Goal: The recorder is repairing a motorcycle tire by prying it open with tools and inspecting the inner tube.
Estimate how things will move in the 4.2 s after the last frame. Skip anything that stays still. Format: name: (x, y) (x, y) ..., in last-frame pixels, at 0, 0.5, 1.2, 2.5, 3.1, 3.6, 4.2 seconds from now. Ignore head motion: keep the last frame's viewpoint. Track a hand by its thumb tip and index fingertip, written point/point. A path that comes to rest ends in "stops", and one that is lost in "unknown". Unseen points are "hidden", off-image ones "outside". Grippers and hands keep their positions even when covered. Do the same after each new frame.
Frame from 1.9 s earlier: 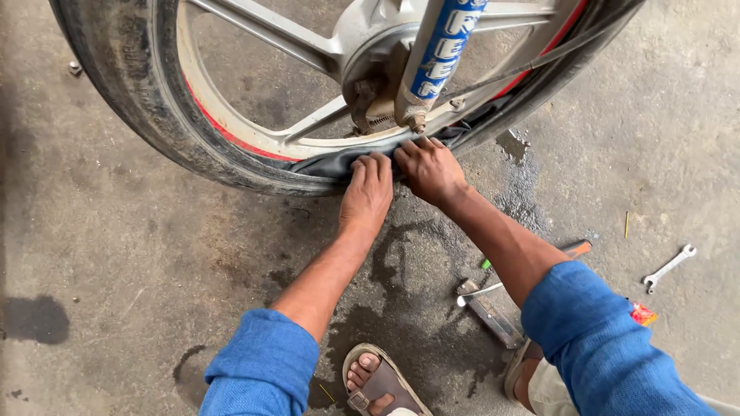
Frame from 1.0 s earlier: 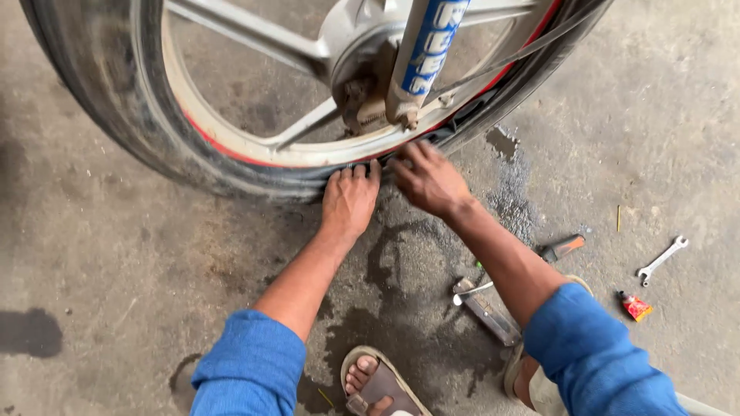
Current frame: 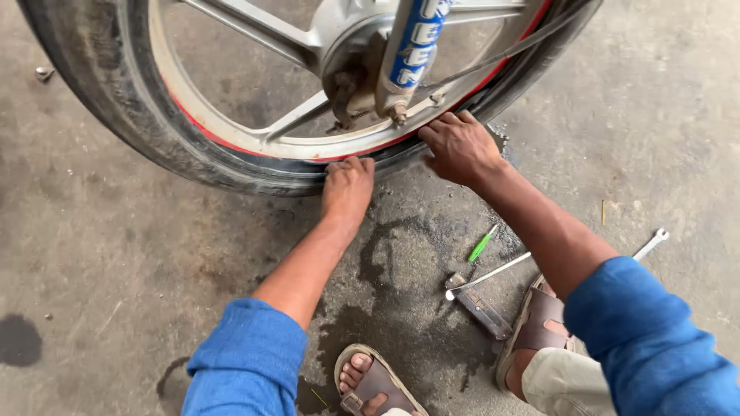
motorcycle front wheel with black tire and red-striped rim: (312, 75) (309, 78) (336, 72) (346, 92) (329, 92) (311, 98) (316, 89)
left hand: (351, 174)/(353, 163) (367, 211)/(357, 163) (366, 212)/(360, 164) (266, 181)/(263, 152) (268, 195)/(261, 189) (275, 200)/(260, 187) (272, 190)/(260, 182)
right hand: (422, 158)/(427, 137) (451, 139)/(462, 111) (458, 151)/(457, 121) (298, 203)/(306, 161) (298, 228)/(299, 172) (307, 227)/(300, 175) (298, 217)/(293, 167)

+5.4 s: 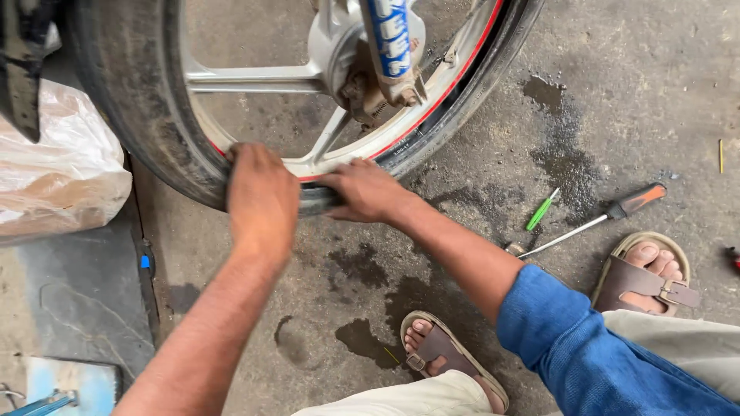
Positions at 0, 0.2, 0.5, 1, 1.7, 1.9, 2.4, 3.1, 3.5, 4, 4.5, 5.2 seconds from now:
motorcycle front wheel with black tire and red-striped rim: (301, 83) (292, 77) (291, 80) (298, 76) (281, 66) (282, 90) (314, 68) (255, 93) (315, 74) (295, 95) (323, 77) (277, 91)
tire lever with orange and black handle: (594, 222) (594, 222) (594, 222) (594, 222) (594, 222) (594, 222) (585, 286) (449, 186) (426, 193) (350, 252) (325, 244) (386, 190)
left hand: (265, 206)/(254, 179) (266, 183)/(256, 173) (265, 191)/(254, 182) (246, 195)/(201, 176) (85, 161)/(86, 125) (55, 214)/(97, 132) (156, 188)/(180, 162) (78, 178)/(120, 166) (216, 191)/(223, 166) (155, 160)/(167, 165) (274, 187)/(259, 159) (171, 144)/(146, 112)
right hand: (322, 220)/(315, 180) (280, 207)/(275, 180) (293, 223)/(282, 196) (323, 215)/(304, 181) (549, 237)/(540, 215) (620, 249)/(608, 215) (651, 301)/(650, 285) (464, 209)/(471, 184) (431, 220)/(443, 198) (343, 309)/(357, 278) (296, 292)/(307, 282) (399, 220)/(406, 194)

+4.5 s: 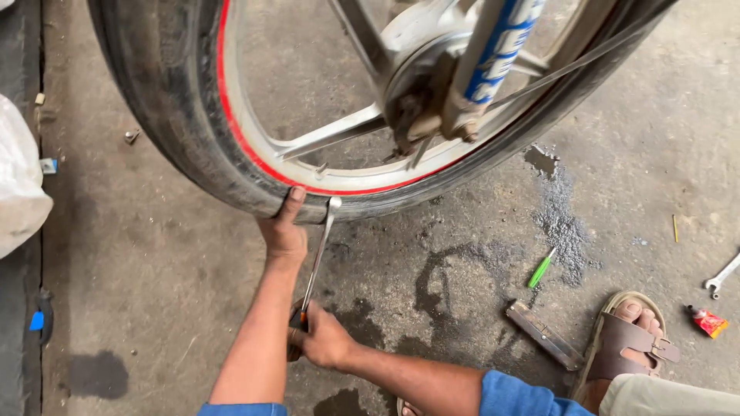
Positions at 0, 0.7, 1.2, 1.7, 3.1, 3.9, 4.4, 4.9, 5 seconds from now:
motorcycle front wheel with black tire and red-striped rim: (364, 92) (362, 78) (348, 80) (372, 82) (532, 142) (562, 141) (551, 141) (547, 130) (545, 133)
tire lever with orange and black handle: (314, 275) (402, 213) (374, 239) (329, 256) (613, 304) outside (736, 390) (711, 357) (654, 329)
left hand: (297, 193)/(266, 169) (227, 112)/(201, 74) (227, 139)/(186, 81) (247, 152)/(222, 107) (523, 345)/(499, 280) (553, 340)/(517, 275) (575, 312)/(527, 262) (584, 314)/(525, 255) (583, 319)/(522, 255)
right hand: (284, 330)/(294, 319) (427, 236)/(422, 217) (396, 274)/(386, 255) (312, 298)/(319, 299) (596, 309)/(580, 298) outside unknown

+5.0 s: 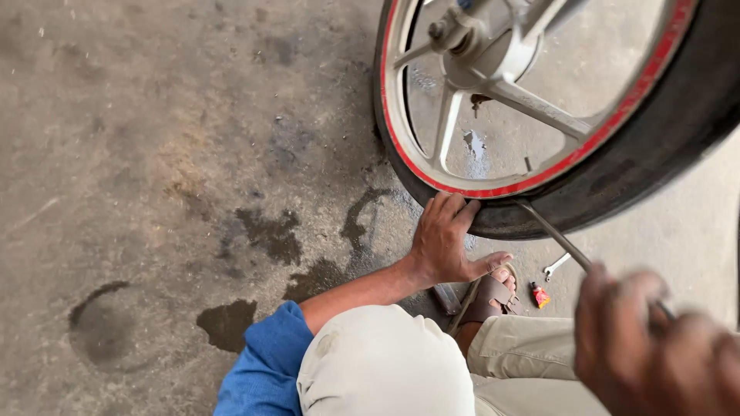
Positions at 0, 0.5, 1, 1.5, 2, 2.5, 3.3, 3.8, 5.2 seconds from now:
motorcycle front wheel with black tire and red-striped rim: (543, 102) (510, 142) (508, 109) (521, 94) (558, 130) (511, 131) (524, 106) (520, 109) (514, 95)
tire lever with orange and black handle: (578, 257) (516, 161) (474, 103) (456, 159) (439, 210) (440, 201) (345, 113) (338, 120) (410, 206)
left hand: (506, 259)/(473, 202) (482, 254)/(468, 207) (479, 259)/(463, 209) (467, 260)/(455, 220) (422, 191)/(430, 173) (474, 187)/(475, 151) (489, 195)/(502, 174) (486, 196)/(503, 171) (488, 189)/(498, 164)
right hand: (639, 306)/(597, 273) (464, 125)/(534, 79) outside (272, 162)/(300, 169) (338, 192)/(359, 175) (360, 103)/(380, 106) (349, 112)/(371, 120) (341, 120)/(365, 125) (322, 227)/(319, 195)

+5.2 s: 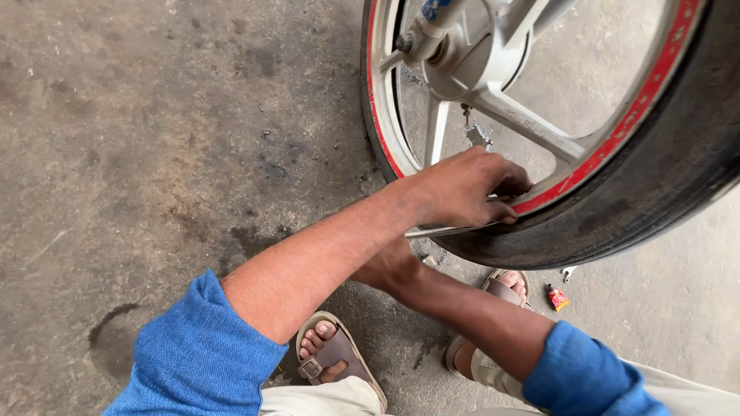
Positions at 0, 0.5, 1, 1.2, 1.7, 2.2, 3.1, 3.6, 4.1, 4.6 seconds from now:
motorcycle front wheel with black tire and red-striped rim: (543, 116) (546, 116) (555, 128) (532, 140) (466, 61) (478, 40) (484, 33) (471, 37) (447, 34) (451, 47)
tire lever with orange and black handle: (425, 233) (365, 305) (594, 306) (606, 282) (587, 285) (534, 253) (460, 273) (409, 149) (387, 178) (331, 205)
left hand: (511, 224)/(524, 193) (514, 226)/(525, 194) (559, 290)/(509, 177) (528, 309)/(506, 224) (353, 160)/(306, 72) (331, 27)/outside (324, 33)/outside (318, 46)/outside (302, 44)/outside (311, 44)/outside
right hand: (331, 255)/(327, 222) (309, 376)/(298, 356) (484, 381)/(488, 371) (491, 316)/(507, 304) (492, 309)/(503, 297) (608, 277)/(588, 249) (497, 292)/(509, 294) (463, 190)/(453, 163) (427, 231)/(419, 200) (348, 286)/(356, 234)

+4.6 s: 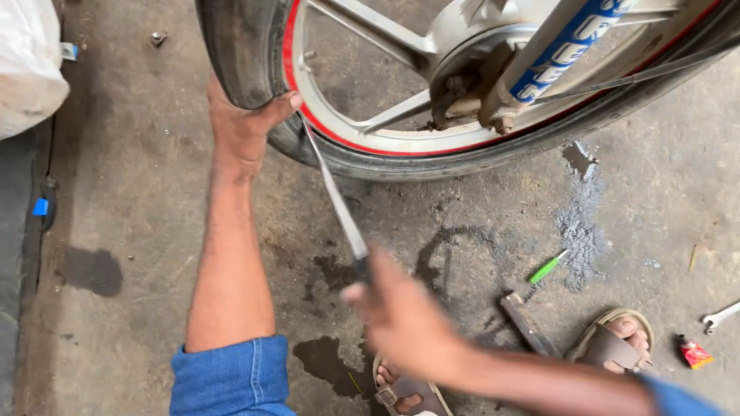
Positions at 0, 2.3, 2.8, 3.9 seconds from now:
motorcycle front wheel with black tire and red-striped rim: (434, 72) (400, 60) (411, 63) (379, 50)
tire lever with orange and black handle: (347, 225) (399, 294) stops
left hand: (302, 101)/(261, 42) (278, 92)/(265, 69) (259, 98)/(204, 50) (276, 81)/(221, 35)
right hand: (354, 297)/(368, 250) (698, 320)/(706, 320) (403, 168)/(402, 156) (301, 20)/(306, 56)

